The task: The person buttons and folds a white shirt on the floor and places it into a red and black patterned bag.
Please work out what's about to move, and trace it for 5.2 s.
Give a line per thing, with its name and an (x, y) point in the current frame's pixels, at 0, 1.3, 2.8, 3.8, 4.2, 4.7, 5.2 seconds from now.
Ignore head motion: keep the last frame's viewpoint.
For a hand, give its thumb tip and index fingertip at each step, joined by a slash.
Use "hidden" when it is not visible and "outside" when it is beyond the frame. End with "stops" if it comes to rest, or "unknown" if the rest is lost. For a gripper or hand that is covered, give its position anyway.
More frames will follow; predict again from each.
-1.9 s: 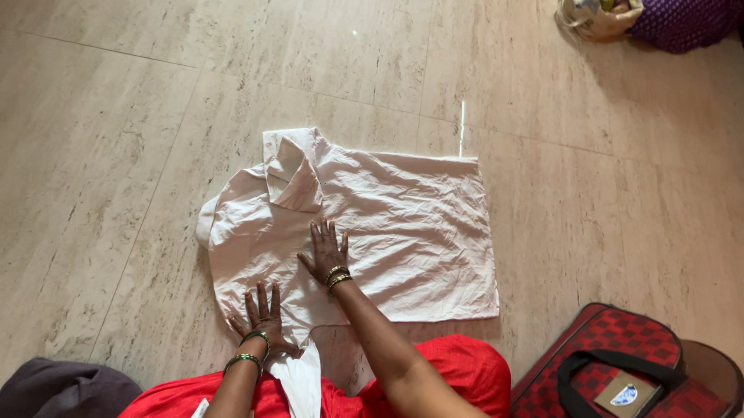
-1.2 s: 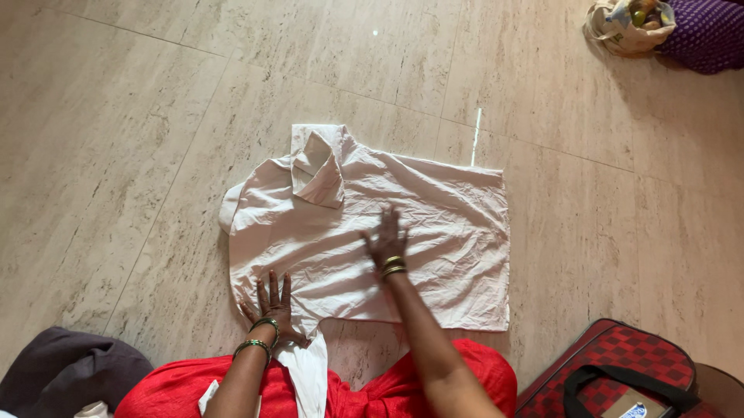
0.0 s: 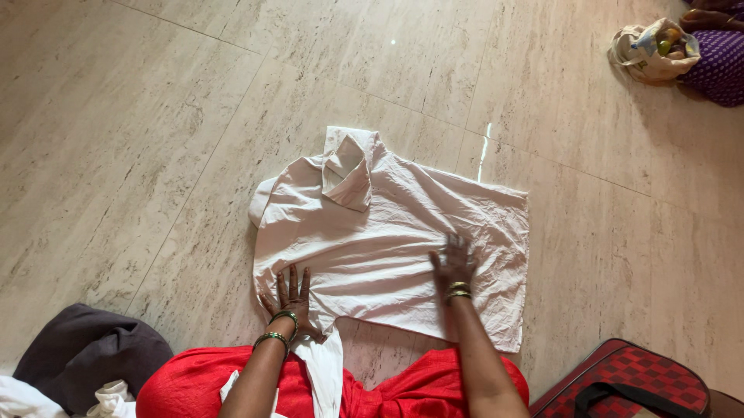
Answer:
white long-sleeved shirt: (386, 244) (389, 253) (403, 279) (417, 271) (415, 256) (411, 252) (417, 245)
left hand: (322, 345)/(305, 268) (322, 348)/(305, 271) outside (304, 256)/(304, 235) (328, 248)/(326, 231) (352, 197)/(340, 175) (327, 259)/(325, 236)
right hand: (430, 250)/(453, 232) (505, 340)/(534, 347) (533, 357)/(531, 354) (540, 315)/(559, 304) (496, 313)/(508, 302) (500, 307)/(522, 297) (524, 304)/(541, 294)

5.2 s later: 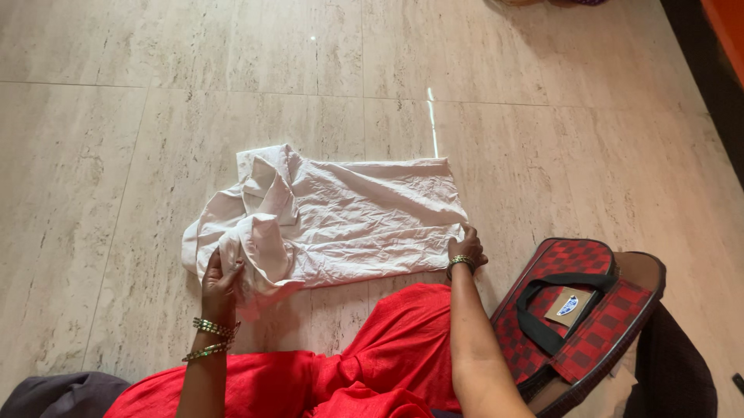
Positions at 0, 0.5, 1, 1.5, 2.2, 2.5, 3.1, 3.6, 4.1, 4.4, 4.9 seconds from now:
white long-sleeved shirt: (331, 221) (332, 222) (325, 223) (315, 234) (314, 237) (308, 235) (321, 234) (324, 233) (320, 225) stops
left hand: (240, 262)/(234, 242) (220, 204)/(209, 181) (284, 247)/(270, 218) (278, 296)/(257, 268) (245, 276)/(243, 271) (220, 266)/(217, 258) (254, 289)/(244, 273) (251, 286)/(235, 273) (251, 288)/(234, 271) (247, 288)/(231, 274) (241, 285)/(233, 277)
right hand: (452, 239)/(465, 226) (450, 225)/(466, 210) (389, 251)/(384, 243) (385, 289)/(378, 271) (396, 262)/(393, 230) (405, 263)/(409, 237) (459, 230)/(462, 223) (464, 238)/(465, 230) (434, 227)/(456, 208) (465, 220)/(480, 203) (457, 225)/(465, 208)

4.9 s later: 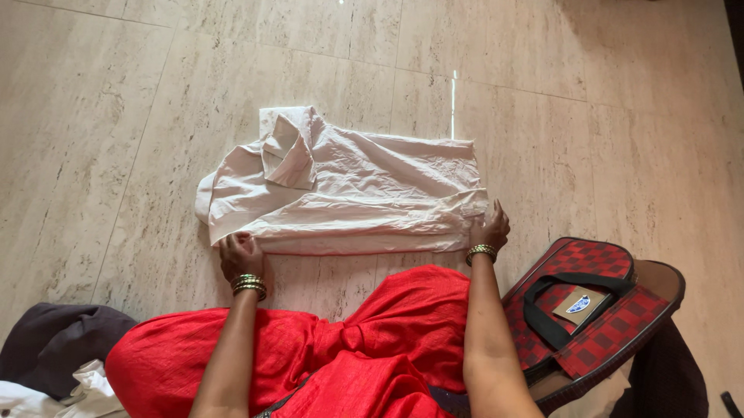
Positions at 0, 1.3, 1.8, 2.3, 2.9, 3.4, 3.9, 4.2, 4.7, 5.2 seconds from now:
white long-sleeved shirt: (343, 194) (336, 217) (334, 220) (330, 239) (330, 258) (332, 257) (342, 248) (348, 246) (357, 236) (350, 241)
left hand: (259, 241)/(252, 232) (293, 236)/(282, 220) (269, 181)/(262, 180) (193, 289)/(191, 271) (287, 383)/(277, 381) (315, 387)/(304, 380) (277, 352)/(279, 332) (255, 343)/(255, 319) (262, 310)/(259, 285) (295, 344)/(297, 322)
right hand: (481, 216)/(492, 200) (437, 204)/(438, 201) (454, 170)/(454, 167) (471, 224)/(472, 221) (477, 249)/(472, 247) (455, 261)/(461, 254) (481, 246)/(490, 243) (480, 250)/(485, 250) (495, 229)/(501, 232) (493, 220)/(507, 212)

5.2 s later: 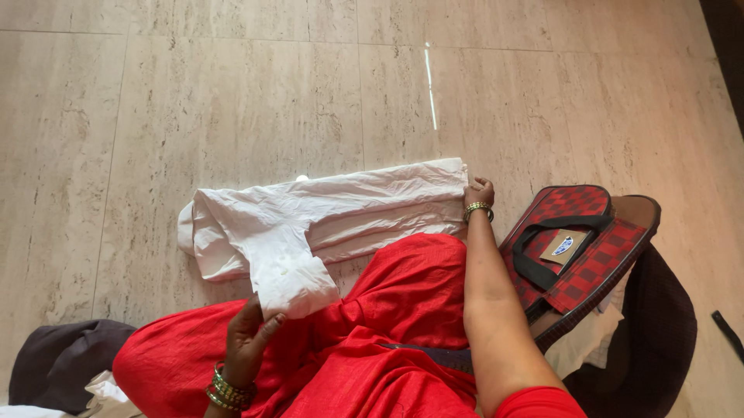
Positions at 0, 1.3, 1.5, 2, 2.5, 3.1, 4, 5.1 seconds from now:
white long-sleeved shirt: (323, 218) (304, 244) (309, 242) (319, 234) (320, 220) (317, 215) (321, 215) (314, 214)
left hand: (277, 317)/(277, 297) (307, 345)/(307, 326) (300, 289)/(289, 263) (274, 256)/(249, 236) (260, 257)/(256, 236) (292, 248)/(283, 224) (301, 231)/(294, 211) (249, 221)/(221, 205)
right hand: (464, 181)/(476, 172) (368, 273)/(371, 265) (408, 252)/(416, 231) (467, 224)/(477, 212) (449, 190)/(459, 175) (446, 193)/(469, 190) (406, 177)/(418, 161) (332, 197)/(345, 169)

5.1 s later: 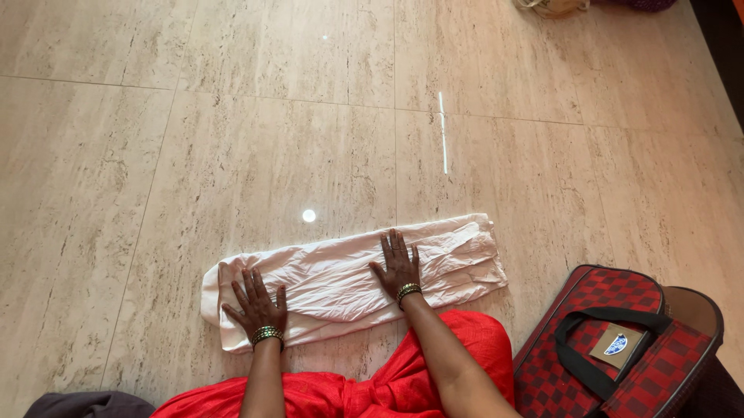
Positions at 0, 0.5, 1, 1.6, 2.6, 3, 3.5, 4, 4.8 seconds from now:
white long-sleeved shirt: (351, 281) (359, 273) (355, 278) (353, 276) (351, 273) (351, 278) (326, 287) (318, 293) (317, 294)
left hand: (283, 287)/(253, 270) (285, 286)/(256, 270) (284, 287)/(255, 270) (284, 286)/(255, 269) (280, 285)/(252, 267) (281, 289)/(251, 268) (348, 273)/(358, 264) (382, 275)/(365, 253) (392, 303)/(370, 270)
right hand: (370, 262)/(384, 233) (290, 292)/(298, 257) (400, 243)/(417, 215) (413, 228)/(435, 210) (424, 228)/(449, 207) (466, 236)/(502, 225) (432, 253)/(448, 232) (431, 268)/(441, 254) (417, 282)/(426, 261)

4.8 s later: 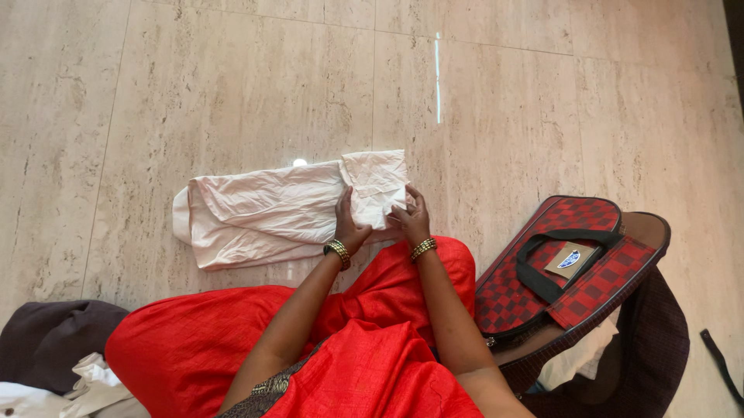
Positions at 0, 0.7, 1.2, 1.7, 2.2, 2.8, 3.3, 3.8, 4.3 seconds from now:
left hand: (370, 223)/(351, 190) (396, 224)/(368, 210) (385, 213)/(369, 214) (373, 224)/(368, 213) (372, 200)/(379, 194) (370, 220)/(365, 215) (354, 236)/(344, 225) (383, 208)/(363, 203) (376, 213)/(349, 197)
right hand: (395, 206)/(406, 188) (400, 212)/(421, 200) (400, 210)/(416, 199) (402, 210)/(417, 200) (406, 209)/(418, 199) (407, 218)/(420, 196) (415, 200)/(423, 200) (399, 203)/(416, 199) (400, 202)/(416, 200)

